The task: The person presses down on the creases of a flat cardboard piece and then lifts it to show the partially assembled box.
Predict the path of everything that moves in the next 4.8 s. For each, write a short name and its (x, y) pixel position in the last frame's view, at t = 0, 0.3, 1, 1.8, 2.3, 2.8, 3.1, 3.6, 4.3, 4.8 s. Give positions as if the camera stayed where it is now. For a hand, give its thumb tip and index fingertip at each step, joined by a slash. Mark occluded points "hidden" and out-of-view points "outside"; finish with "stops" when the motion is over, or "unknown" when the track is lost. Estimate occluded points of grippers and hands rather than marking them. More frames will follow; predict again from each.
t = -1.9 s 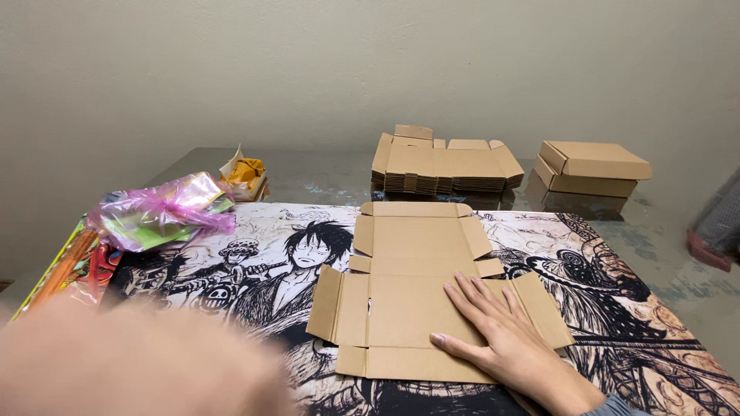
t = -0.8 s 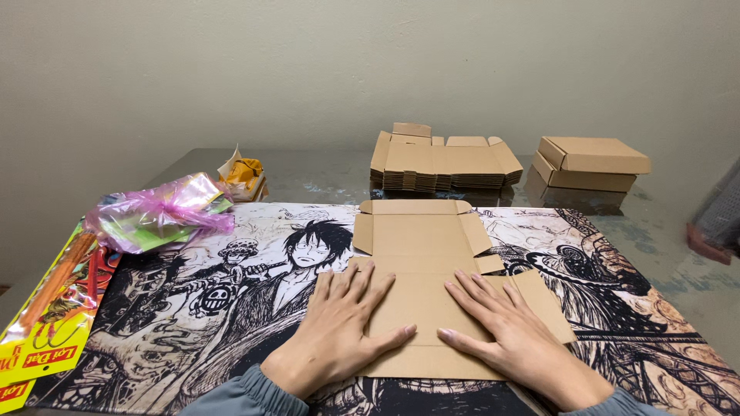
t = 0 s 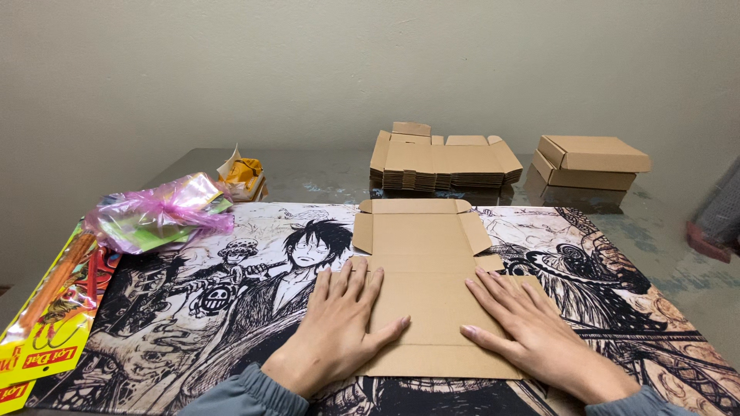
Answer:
flat brown cardboard box blank: (425, 288) (426, 287) (427, 288) (438, 296) (436, 294) (440, 293) (438, 292) (435, 293) (444, 295) (458, 214)
left hand: (408, 320)/(379, 265) (432, 333)/(406, 273) (432, 344)/(413, 279) (451, 361)/(431, 292) (457, 371)/(436, 295) (431, 356)/(439, 300) (434, 363)/(440, 300) (437, 392)/(433, 305) (462, 394)/(450, 336) (370, 265)/(384, 240)
right hand: (468, 335)/(466, 281) (443, 340)/(447, 284) (503, 321)/(495, 273) (483, 313)/(494, 262) (456, 301)/(461, 263) (433, 235)/(453, 215) (407, 227)/(434, 209) (376, 230)/(385, 211) (483, 247)/(488, 222) (611, 203)/(590, 192)

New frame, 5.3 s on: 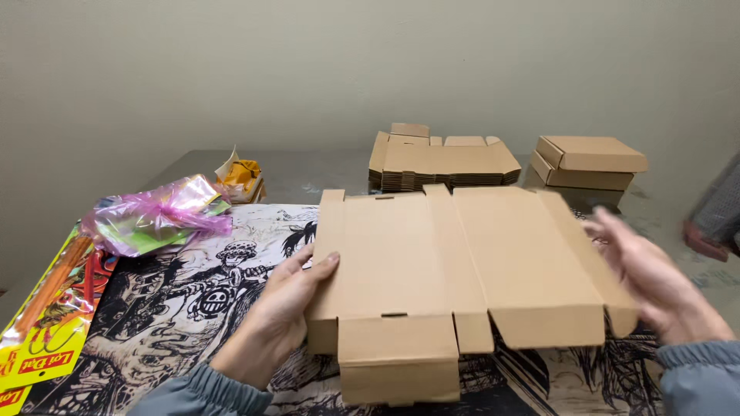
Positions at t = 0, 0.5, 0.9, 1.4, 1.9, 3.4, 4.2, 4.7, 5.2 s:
flat brown cardboard box blank: (451, 272) (449, 289) (449, 296) (448, 286) stops
left hand: (338, 255)/(338, 239) (375, 315)/(356, 264) (366, 279)/(345, 257) (433, 256)/(407, 232) (427, 254)/(408, 231) unknown
right hand: (592, 213)/(572, 229) (547, 261)/(545, 253) (513, 276)/(521, 253) (501, 265)/(523, 251) (495, 251)/(523, 257) (506, 255)/(531, 260) (509, 255)/(519, 272) (490, 259)/(503, 275) (442, 252)/(442, 241)

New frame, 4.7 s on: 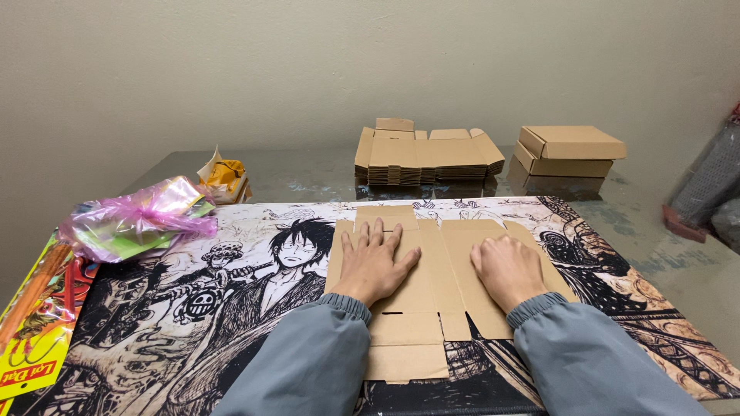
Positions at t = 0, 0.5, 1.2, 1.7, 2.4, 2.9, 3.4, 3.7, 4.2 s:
left hand: (417, 249)/(399, 226) (416, 249)/(400, 227) (392, 243)/(393, 232) (387, 239)/(381, 224) (371, 207)/(379, 228) (380, 213)/(380, 224) (385, 220)/(374, 222) stops
right hand: (477, 249)/(490, 265) (429, 245)/(430, 234) (402, 237)/(398, 221) (395, 237)/(399, 223) (360, 248)/(367, 245) (372, 247)/(365, 232) (382, 239)/(393, 222) stops

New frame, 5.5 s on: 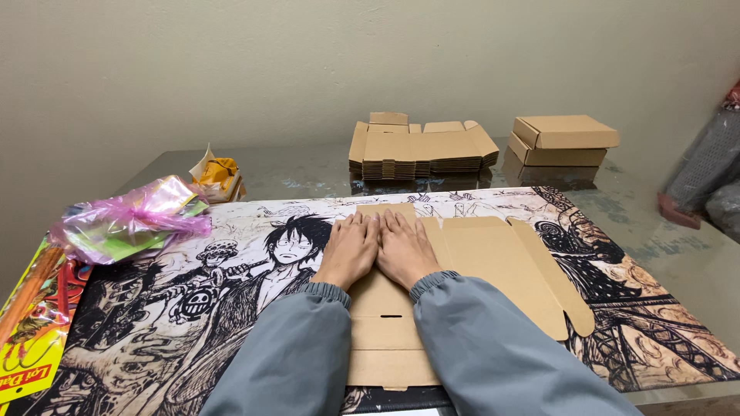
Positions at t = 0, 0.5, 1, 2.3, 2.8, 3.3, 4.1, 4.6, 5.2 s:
left hand: (380, 213)/(369, 217) (380, 213)/(369, 217) (381, 214)/(370, 218) (382, 215)/(371, 217) (382, 217)/(371, 218) (382, 217)/(371, 218) (384, 218)/(370, 218) (379, 227)/(366, 228) (364, 206)/(354, 219)
right hand: (376, 239)/(381, 219) (378, 240)/(381, 218) (378, 241)/(381, 217) (379, 243)/(381, 219) (378, 243)/(381, 218) (378, 242)/(381, 219) (381, 247)/(379, 233) (378, 244)/(377, 226) (344, 258)/(338, 242)

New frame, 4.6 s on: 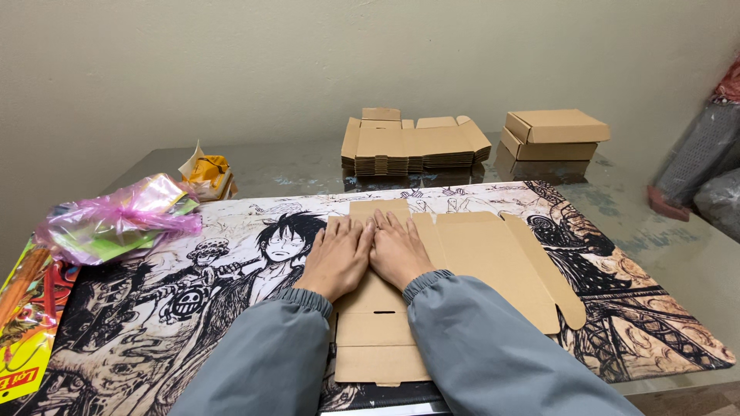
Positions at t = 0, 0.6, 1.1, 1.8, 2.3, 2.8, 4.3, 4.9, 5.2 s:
left hand: (371, 223)/(359, 224) (355, 202)/(346, 215) (353, 204)/(351, 222) (357, 211)/(353, 220) (361, 216)/(352, 216) (361, 216)/(351, 214) (361, 219)/(352, 215) stops
right hand: (371, 240)/(369, 222) (336, 255)/(331, 238) (343, 256)/(334, 241) (369, 245)/(376, 224) (393, 240)/(412, 224) stops

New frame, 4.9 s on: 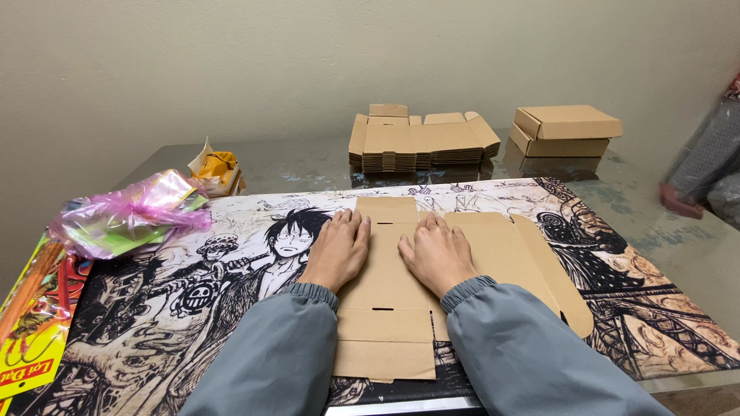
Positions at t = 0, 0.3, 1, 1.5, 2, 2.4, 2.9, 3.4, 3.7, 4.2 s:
left hand: (370, 218)/(360, 212) (370, 219)/(360, 213) (372, 221)/(359, 213) (381, 242)/(361, 226) (356, 207)/(357, 222) (352, 201)/(363, 229) (352, 202)/(361, 233) (379, 229)/(359, 221) (383, 239)/(365, 222) (393, 252)/(379, 231)
right hand: (403, 238)/(424, 223) (402, 237)/(423, 222) (401, 236)/(423, 222) (400, 237)/(421, 222) (360, 243)/(379, 223) (346, 258)/(348, 239) (342, 293)/(342, 263) (375, 310)/(367, 272) (416, 310)/(402, 262) (425, 312)/(407, 258)

